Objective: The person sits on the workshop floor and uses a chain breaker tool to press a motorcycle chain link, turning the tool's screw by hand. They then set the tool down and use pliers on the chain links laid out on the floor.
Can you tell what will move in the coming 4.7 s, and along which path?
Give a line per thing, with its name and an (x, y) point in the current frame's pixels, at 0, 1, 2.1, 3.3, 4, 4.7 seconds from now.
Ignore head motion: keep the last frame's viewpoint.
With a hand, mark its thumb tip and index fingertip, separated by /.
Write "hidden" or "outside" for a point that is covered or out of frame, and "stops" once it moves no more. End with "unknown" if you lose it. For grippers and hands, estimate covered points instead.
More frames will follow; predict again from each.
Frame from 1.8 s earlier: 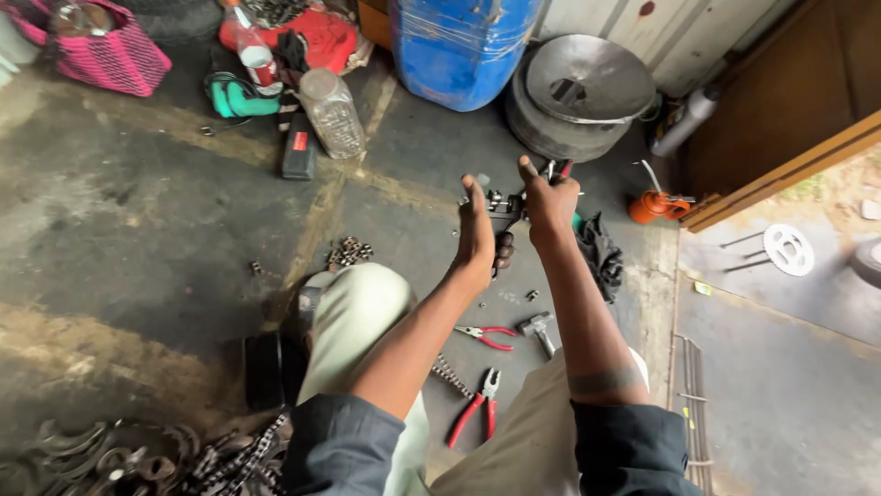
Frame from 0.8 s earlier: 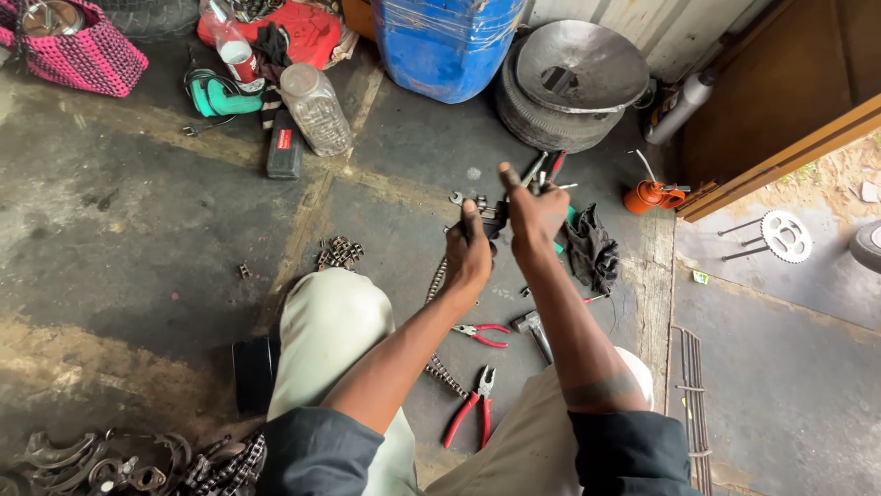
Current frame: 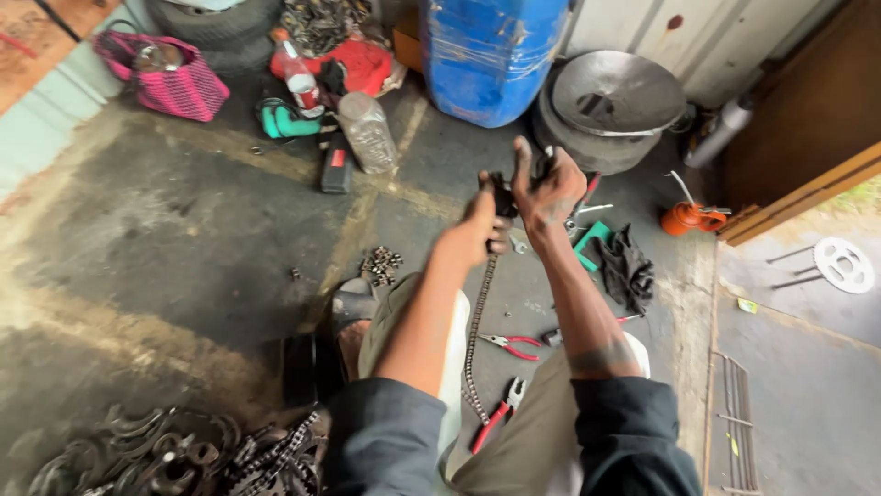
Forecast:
black and silver chain breaker tool: (505, 201) (491, 250) (500, 276) (496, 225) (481, 231) (410, 261)
motorcycle chain: (474, 338) (429, 324) (435, 326) (436, 288) (437, 296) (450, 378)
left hand: (474, 176)/(496, 212) (472, 245)/(468, 267) (494, 277)/(482, 284) (462, 209)/(485, 239) (457, 216)/(492, 247) (411, 269)/(389, 286)
right hand: (520, 140)/(543, 173) (503, 211)/(503, 245) (512, 231)/(533, 266) (516, 180)/(535, 212) (486, 166)/(512, 206) (388, 267)/(438, 257)

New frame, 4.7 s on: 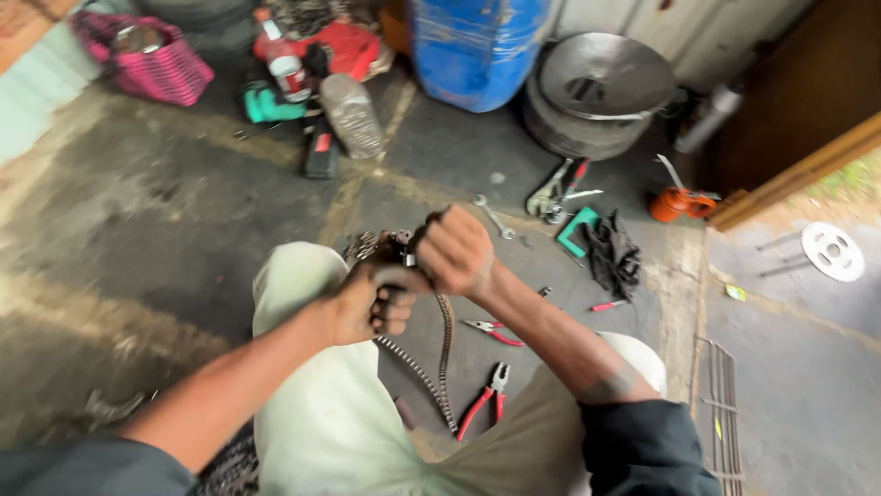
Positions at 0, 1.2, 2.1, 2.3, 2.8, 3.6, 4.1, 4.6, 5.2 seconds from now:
black and silver chain breaker tool: (409, 258) (467, 283) (466, 273) (462, 256) (472, 253) (470, 277) (467, 272) (481, 282) (495, 316)
motorcycle chain: (445, 372) (400, 336) (402, 329) (406, 320) (404, 352) (420, 352) (423, 354) (426, 359) (432, 368)
left hand: (411, 264)/(388, 280) (438, 279)/(441, 306) (439, 259)/(457, 280) (424, 245)/(457, 277) (436, 218)/(454, 266) (447, 252)/(425, 289) (444, 244)/(431, 291) (447, 260)/(431, 298) (461, 303)/(451, 324)
right hand: (387, 264)/(437, 256) (484, 246)/(493, 282) (471, 240)/(483, 271) (474, 218)/(497, 248) (469, 284)/(480, 248) (474, 307)/(485, 296) (501, 288)/(475, 251) (526, 258)/(481, 288) (487, 360)/(474, 276)

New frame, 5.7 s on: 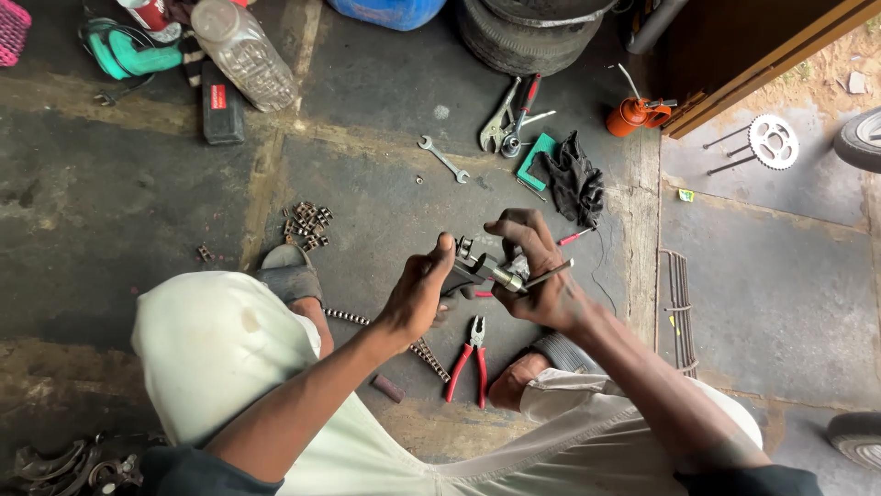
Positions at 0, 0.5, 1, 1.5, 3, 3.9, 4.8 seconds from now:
black and silver chain breaker tool: (482, 269) (471, 252) (474, 252) (472, 244) stops
left hand: (445, 236)/(448, 282) (422, 227)/(428, 274) (424, 228)/(428, 273) (423, 224)/(440, 268) (419, 218)/(448, 271) (423, 218)/(448, 256) (421, 215)/(433, 269)
right hand: (496, 281)/(491, 229) (525, 247)/(513, 255) (511, 310)/(498, 259) (504, 283)/(511, 239) (524, 261)/(517, 253) (529, 253)/(525, 233) (526, 265)/(528, 244)

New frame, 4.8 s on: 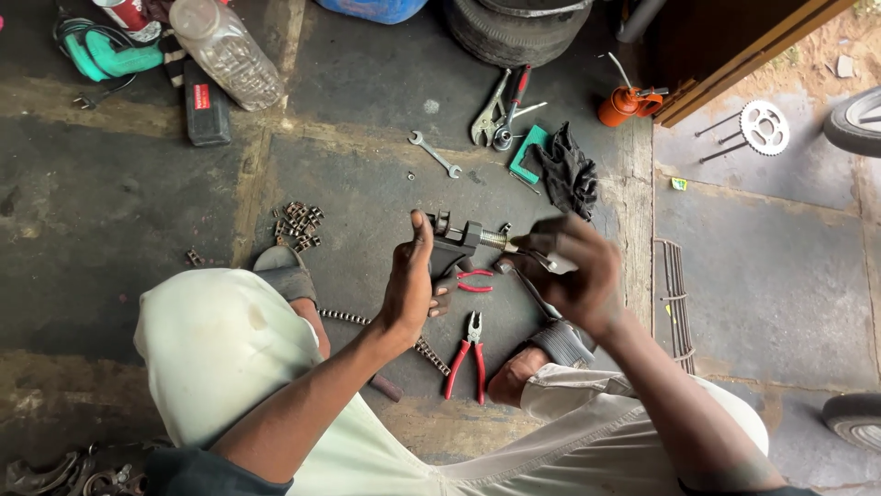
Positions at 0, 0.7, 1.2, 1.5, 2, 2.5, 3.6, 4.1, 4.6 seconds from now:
black and silver chain breaker tool: (469, 238) (473, 240) (470, 238) (474, 241) (482, 249) (473, 249) (470, 240) (477, 251) (483, 269)
left hand: (413, 214)/(427, 268) (423, 215)/(420, 270) (416, 214)/(451, 270) (421, 221)/(422, 269) (428, 229)/(450, 286) (425, 223)/(427, 275) (415, 217)/(461, 270) (425, 224)/(433, 275) (443, 247)/(452, 296)
right hand: (521, 261)/(522, 239) (571, 260)/(504, 230) (575, 220)/(500, 233) (532, 236)/(502, 237) (516, 238)/(510, 216) (524, 236)/(547, 177) (523, 233)/(502, 224) (495, 280)/(494, 253) (512, 237)/(553, 177)

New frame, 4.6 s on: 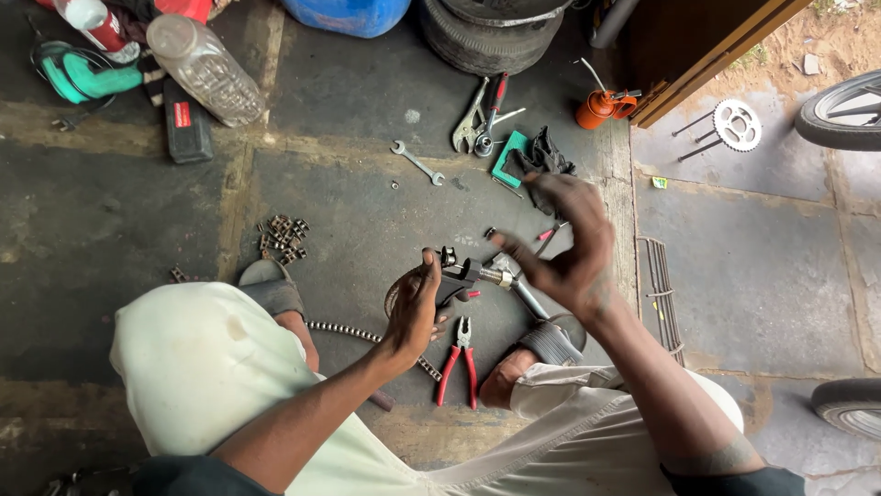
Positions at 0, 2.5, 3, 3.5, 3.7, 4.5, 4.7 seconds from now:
black and silver chain breaker tool: (468, 274) (480, 313) stops
motorcycle chain: (427, 368) (332, 12) (331, 148) (330, 240) (297, 262) (316, 300) (325, 296)
left hand: (427, 254)/(439, 303) (283, 108)/(214, 117) unknown

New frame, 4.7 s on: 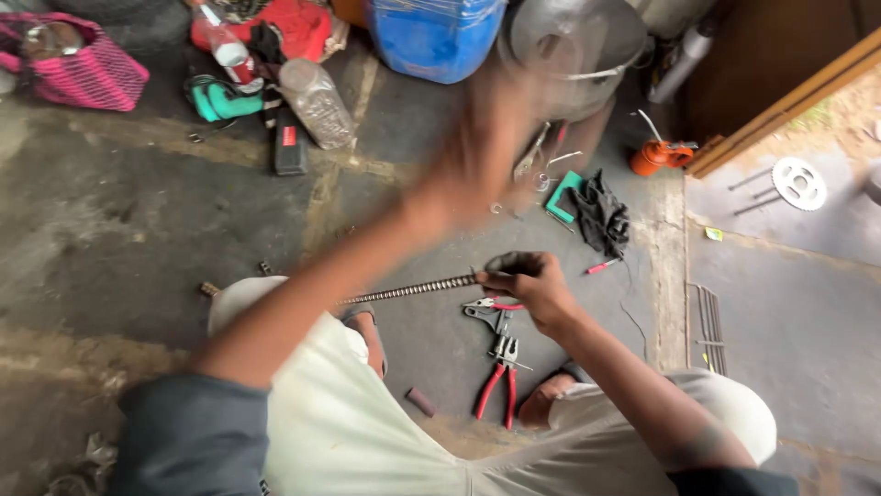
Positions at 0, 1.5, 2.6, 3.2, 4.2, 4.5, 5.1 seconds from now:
motorcycle chain: (379, 295) (355, 314) (333, 339) (335, 349) (331, 349) (337, 346) (333, 356)
red-handled combination pliers: (501, 378) (501, 378) (501, 378) (501, 378) (516, 400) (545, 441) (507, 310)
left hand: (536, 195)/(534, 171) (467, 277)/(448, 259) (433, 284)/(441, 272) (438, 287)/(436, 280) (403, 305)/(406, 291) (460, 300)/(456, 284) (457, 300)/(460, 294)
right hand: (482, 279)/(486, 274) (494, 265)/(494, 238) (466, 280)/(468, 275) (513, 355)/(514, 354) (504, 445)/(532, 424) (554, 485)/(561, 476) (522, 361)/(521, 369)

